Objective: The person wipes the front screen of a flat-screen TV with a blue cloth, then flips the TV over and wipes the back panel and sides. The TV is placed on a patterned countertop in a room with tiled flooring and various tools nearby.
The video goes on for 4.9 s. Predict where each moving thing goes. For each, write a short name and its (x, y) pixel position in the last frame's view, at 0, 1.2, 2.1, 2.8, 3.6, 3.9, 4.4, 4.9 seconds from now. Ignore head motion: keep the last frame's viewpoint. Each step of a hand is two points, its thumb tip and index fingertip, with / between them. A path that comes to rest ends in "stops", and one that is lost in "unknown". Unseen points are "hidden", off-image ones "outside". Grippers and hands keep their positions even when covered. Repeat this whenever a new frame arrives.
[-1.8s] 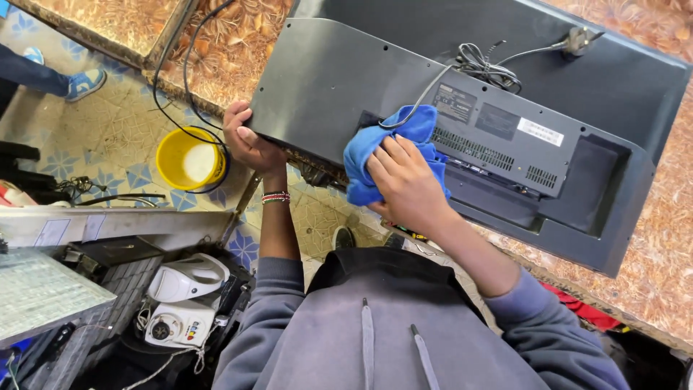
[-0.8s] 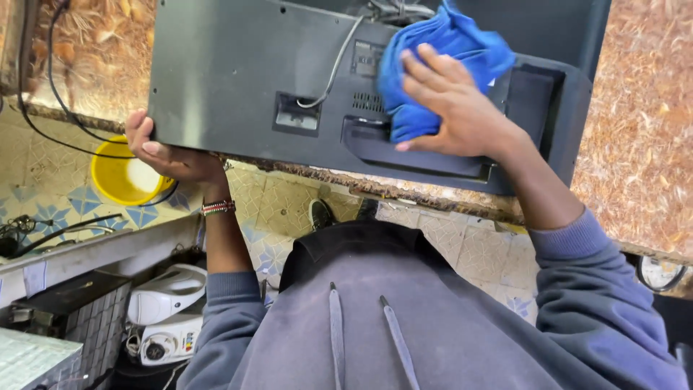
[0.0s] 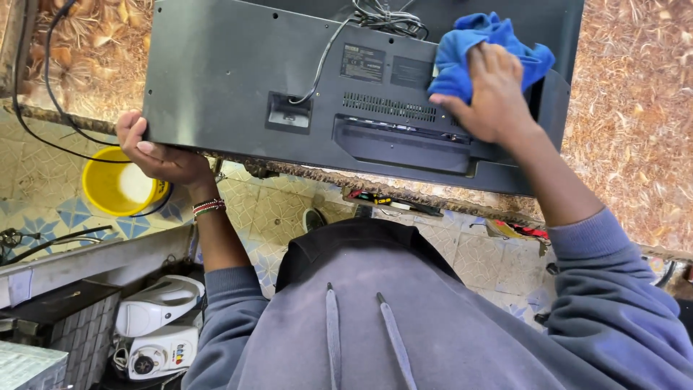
blue cloth: (485, 56) (320, 56) (373, 86) (244, 128) (334, 139) (341, 150) (333, 145) (390, 157)
right hand: (430, 93)/(460, 47) (310, 45)/(331, 38) (398, 126)/(361, 108) (258, 163)/(205, 162) (334, 177)/(335, 111) (361, 186)/(343, 128) (346, 176)/(346, 137) (404, 194)/(397, 153)

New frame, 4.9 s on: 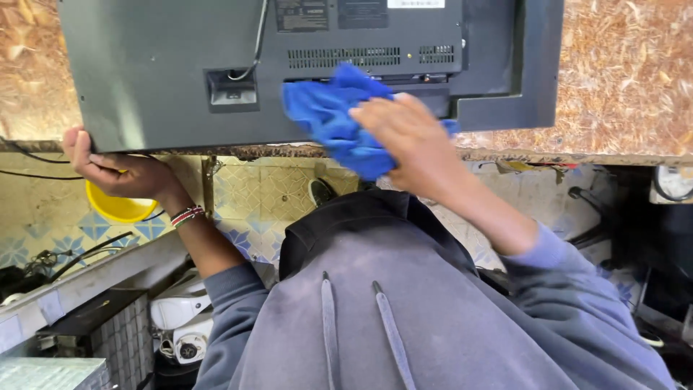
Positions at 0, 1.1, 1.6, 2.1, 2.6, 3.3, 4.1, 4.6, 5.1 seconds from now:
blue cloth: (346, 119) (484, 45) (501, 103) (584, 106) (537, 22) (492, 97) (459, 90) (499, 104) outside
black flat-screen TV: (312, 22) (309, 21) (308, 36) (293, 20) (312, 16) (313, 12) outside (397, 6) (585, 13)
left hand: (87, 157)/(83, 135) (90, 159)/(83, 137) (89, 164)/(82, 142) (96, 163)/(90, 138) (100, 153)/(87, 130) (90, 118)/(79, 123) unknown
right hand: (372, 157)/(351, 113) (501, 46)/(498, 33) (495, 146)/(489, 110) (556, 117)/(550, 128) outside (456, 142)/(492, 100) (431, 125)/(451, 125) (478, 138)/(497, 131) outside

